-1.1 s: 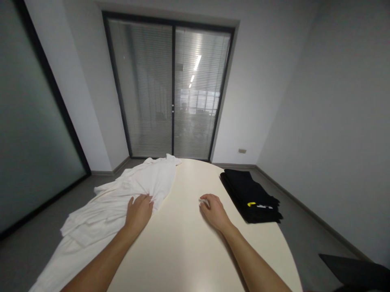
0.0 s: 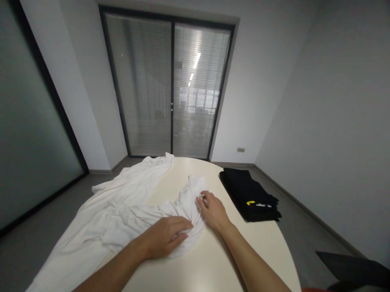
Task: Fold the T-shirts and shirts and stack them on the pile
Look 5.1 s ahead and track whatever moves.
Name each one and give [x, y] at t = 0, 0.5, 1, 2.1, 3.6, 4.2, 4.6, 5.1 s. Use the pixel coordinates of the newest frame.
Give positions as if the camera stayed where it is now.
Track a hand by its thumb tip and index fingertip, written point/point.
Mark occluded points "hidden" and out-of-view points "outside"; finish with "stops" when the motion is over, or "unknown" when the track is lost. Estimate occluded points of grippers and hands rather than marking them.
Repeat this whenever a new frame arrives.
white T-shirt: [143, 222] [155, 227] [160, 227] [176, 244] [178, 208] [187, 204] [189, 206] [185, 204]
left hand: [186, 234]/[194, 228] [178, 215]/[182, 206] [179, 218]/[187, 204] [182, 220]/[187, 217] [164, 208]/[167, 200] [165, 211]/[169, 199] [173, 209]/[176, 210] [151, 191]/[153, 191]
right hand: [198, 199]/[199, 195] [199, 207]/[195, 201] [210, 194]/[202, 194] [197, 215]/[190, 208] [196, 212]/[190, 203] [217, 189]/[214, 187] [210, 196]/[209, 185] [224, 189]/[221, 187]

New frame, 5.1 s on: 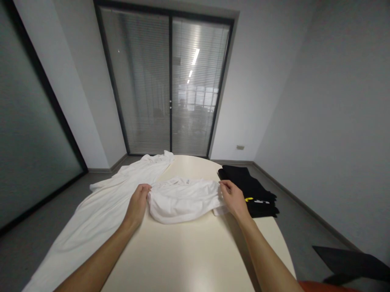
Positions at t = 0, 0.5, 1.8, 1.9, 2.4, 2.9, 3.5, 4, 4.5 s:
white T-shirt: [184, 201] [185, 205] [182, 235] [183, 237] [182, 237] [182, 238] [183, 238] [180, 234] [174, 234]
left hand: [149, 188]/[151, 188] [167, 207]/[169, 207] [160, 198]/[159, 192] [160, 198]/[156, 191] [152, 195]/[151, 198] [163, 199]/[164, 196] [152, 187]/[145, 184] [137, 169]/[136, 170] [123, 169]/[118, 170]
right hand: [222, 186]/[219, 184] [212, 201]/[205, 199] [212, 197]/[213, 190] [213, 197]/[215, 194] [218, 188]/[216, 189] [214, 191]/[213, 191] [221, 185]/[220, 186] [221, 184]/[221, 185] [207, 193]/[205, 188]

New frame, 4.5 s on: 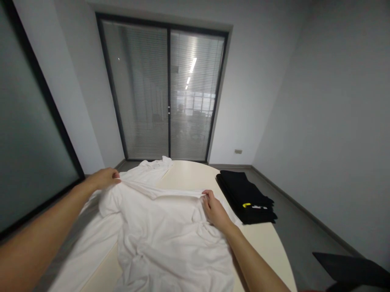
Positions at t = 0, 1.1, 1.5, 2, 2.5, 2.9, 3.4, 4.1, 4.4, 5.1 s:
white T-shirt: [172, 243] [173, 235] [174, 233] [174, 232] [176, 234] [176, 233] [177, 234] [177, 231] [179, 222] [175, 215]
left hand: [121, 176]/[116, 177] [156, 188]/[161, 185] [159, 188]/[160, 184] [166, 192]/[166, 186] [172, 206]/[168, 194] unknown
right hand: [205, 199]/[203, 194] [200, 188]/[197, 181] [200, 188]/[196, 183] [205, 184]/[204, 181] [217, 181]/[218, 179] [218, 183]/[220, 178] [227, 175]/[225, 172] [190, 202]/[197, 193] unknown

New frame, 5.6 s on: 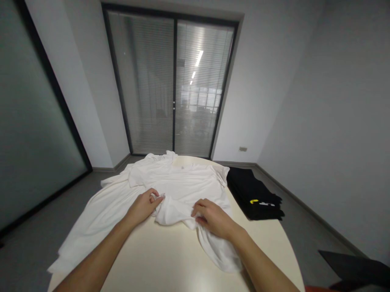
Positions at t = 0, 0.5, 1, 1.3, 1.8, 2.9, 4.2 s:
white T-shirt: [182, 201] [185, 200] [185, 199] [185, 194] stops
left hand: [162, 197]/[158, 198] [166, 201]/[164, 199] [168, 212]/[177, 207] [165, 196]/[166, 196] [161, 191]/[159, 193] [156, 191]/[151, 181] [149, 185]/[148, 184]
right hand: [199, 220]/[192, 220] [197, 221]/[192, 224] [199, 223]/[195, 215] [211, 223]/[201, 219] [216, 232]/[206, 208] [228, 205]/[222, 190] [235, 185]/[234, 186]

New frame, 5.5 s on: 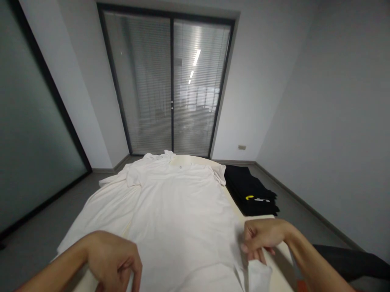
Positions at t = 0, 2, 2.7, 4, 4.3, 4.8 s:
white T-shirt: [182, 221] [177, 207] [177, 205] [176, 207] stops
right hand: [242, 251]/[250, 264] [226, 159]/[229, 160] [223, 167]/[219, 158] [213, 183]/[212, 180] [208, 180]/[210, 181] [201, 184]/[204, 177]

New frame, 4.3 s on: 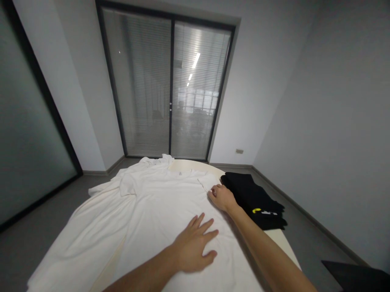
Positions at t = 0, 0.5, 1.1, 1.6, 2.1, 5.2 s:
white T-shirt: [175, 222] [176, 224] [176, 224] [176, 225] [178, 224] [179, 230]
left hand: [215, 256]/[219, 231] [181, 197]/[182, 190] [132, 176]/[130, 175] [132, 173]/[127, 168] [159, 176]/[156, 170] unknown
right hand: [210, 189]/[211, 190] [202, 193]/[205, 185] [203, 195]/[206, 185] unknown

